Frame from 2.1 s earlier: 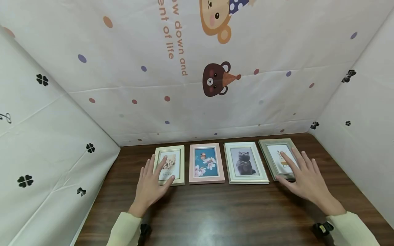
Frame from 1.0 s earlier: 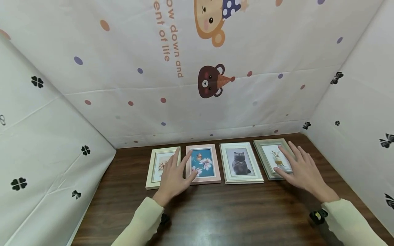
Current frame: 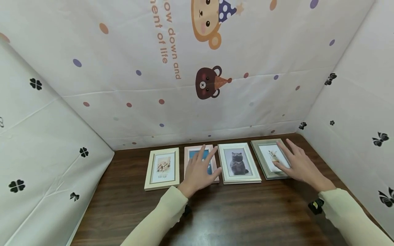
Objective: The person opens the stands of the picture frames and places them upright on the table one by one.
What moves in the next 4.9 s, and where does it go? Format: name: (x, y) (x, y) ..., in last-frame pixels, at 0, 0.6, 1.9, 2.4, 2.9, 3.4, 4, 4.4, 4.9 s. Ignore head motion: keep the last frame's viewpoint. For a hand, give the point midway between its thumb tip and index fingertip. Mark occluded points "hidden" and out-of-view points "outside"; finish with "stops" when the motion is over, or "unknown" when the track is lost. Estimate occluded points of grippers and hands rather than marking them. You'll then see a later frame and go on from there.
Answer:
left hand: (220, 158) (235, 157) (263, 151) (264, 154) (266, 160) (270, 168) stops
right hand: (279, 153) (281, 152) (288, 148) (291, 150) (295, 154) (296, 158) (296, 159) (296, 160) (296, 162)

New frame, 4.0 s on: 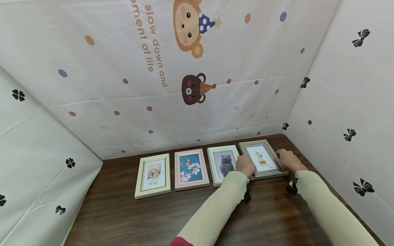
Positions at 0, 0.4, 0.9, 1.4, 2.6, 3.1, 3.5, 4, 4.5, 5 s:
gray-green picture frame with deer print: (261, 159) (261, 159) (261, 158) (262, 153) (264, 146) stops
left hand: (255, 169) (255, 169) (255, 168) (255, 167) (255, 157) (260, 158) stops
right hand: (280, 157) (280, 158) (280, 160) (281, 152) (284, 144) (283, 142) (280, 140) (276, 140) (275, 142) (276, 121)

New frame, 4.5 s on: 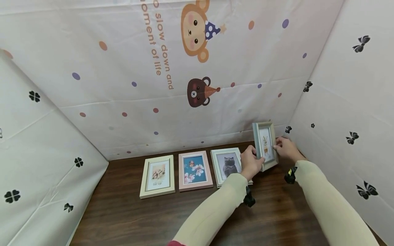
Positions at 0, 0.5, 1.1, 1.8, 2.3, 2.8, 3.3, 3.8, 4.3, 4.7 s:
left hand: (263, 157) (263, 157) (262, 155) (261, 154) (264, 154) (267, 152) (268, 153) (274, 156) (275, 158) (275, 159)
right hand: (278, 145) (279, 124) (259, 122) (256, 123) (257, 122) (263, 121) (276, 122) (280, 125) stops

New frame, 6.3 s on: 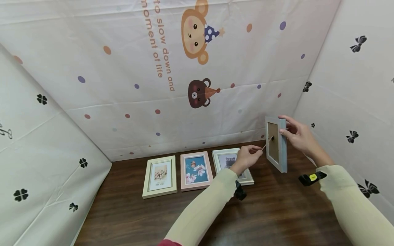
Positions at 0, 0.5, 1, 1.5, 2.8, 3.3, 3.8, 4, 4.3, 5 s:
gray-green picture frame with deer print: (276, 143) (275, 143) (274, 144) (272, 144) (269, 146) (268, 146) (272, 144) stops
left hand: (265, 152) (265, 147) (276, 142) (279, 148) (276, 155) (272, 155) (268, 153) (266, 153) (265, 154) (260, 150)
right hand: (282, 123) (280, 122) (275, 123) (273, 123) (270, 126) (280, 121) (289, 128) (288, 130) (287, 132) (289, 133)

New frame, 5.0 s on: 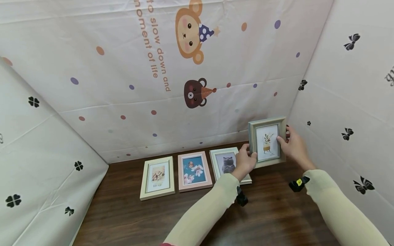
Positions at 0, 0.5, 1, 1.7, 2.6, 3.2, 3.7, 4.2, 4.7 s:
left hand: (257, 149) (257, 147) (256, 150) (255, 149) (254, 150) (251, 148) (245, 149) (237, 152) (228, 156)
right hand: (285, 132) (286, 134) (284, 137) (282, 137) (280, 136) (283, 132) (278, 131) (266, 137) (252, 144)

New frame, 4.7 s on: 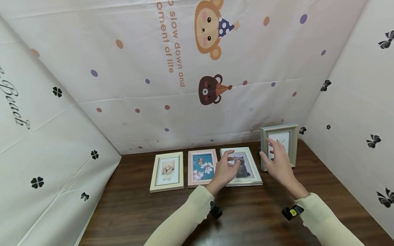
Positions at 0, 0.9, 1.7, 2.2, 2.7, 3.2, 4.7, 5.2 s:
white picture frame with gray cat photo: (239, 166) (239, 166) (240, 166) (240, 166) (240, 166) (240, 166) (238, 149) (238, 147)
left hand: (240, 156) (233, 159) (230, 167) (230, 167) (230, 167) (230, 167) (224, 151) (225, 152)
right hand: (266, 146) (254, 152) (251, 163) (252, 169) (251, 169) (251, 167) (256, 149) (256, 148)

